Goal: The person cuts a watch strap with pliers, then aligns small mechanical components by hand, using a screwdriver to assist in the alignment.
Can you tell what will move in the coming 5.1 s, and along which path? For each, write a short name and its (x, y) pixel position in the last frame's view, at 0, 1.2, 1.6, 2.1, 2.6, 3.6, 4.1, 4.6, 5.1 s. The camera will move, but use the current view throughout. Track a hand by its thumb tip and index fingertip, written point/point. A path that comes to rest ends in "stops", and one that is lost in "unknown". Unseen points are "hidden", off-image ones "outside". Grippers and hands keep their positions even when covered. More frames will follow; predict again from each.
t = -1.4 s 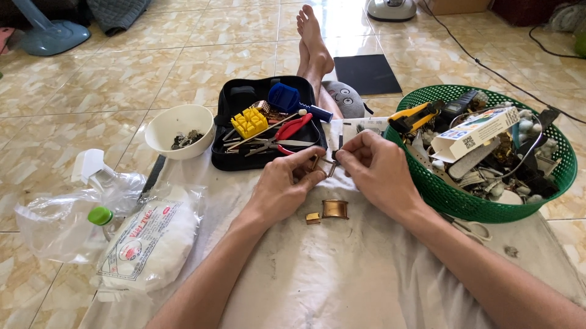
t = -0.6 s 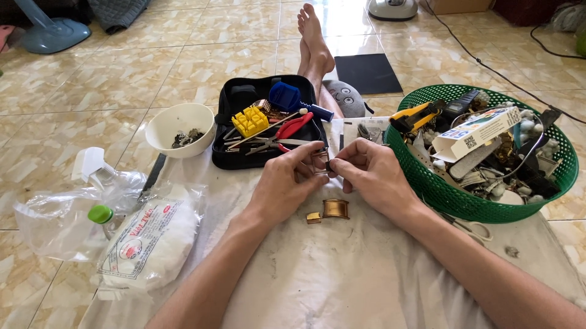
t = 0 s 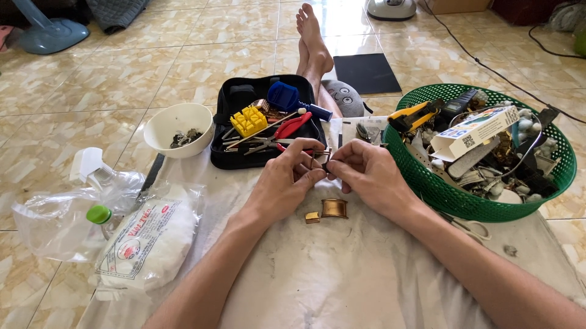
left hand: (320, 174)/(322, 146) (325, 179)/(328, 156) (322, 177)/(323, 155) (316, 174)/(323, 158) (317, 179)/(325, 153) (320, 179)/(329, 152) (321, 182)/(330, 158) stops
right hand: (333, 166)/(331, 162) (335, 169)/(334, 170) (337, 171)/(334, 172) (336, 167)/(334, 168) (337, 168)/(331, 167) (337, 172)/(335, 174) (336, 169)/(334, 171) (336, 166)/(336, 168) (335, 170)/(333, 171)

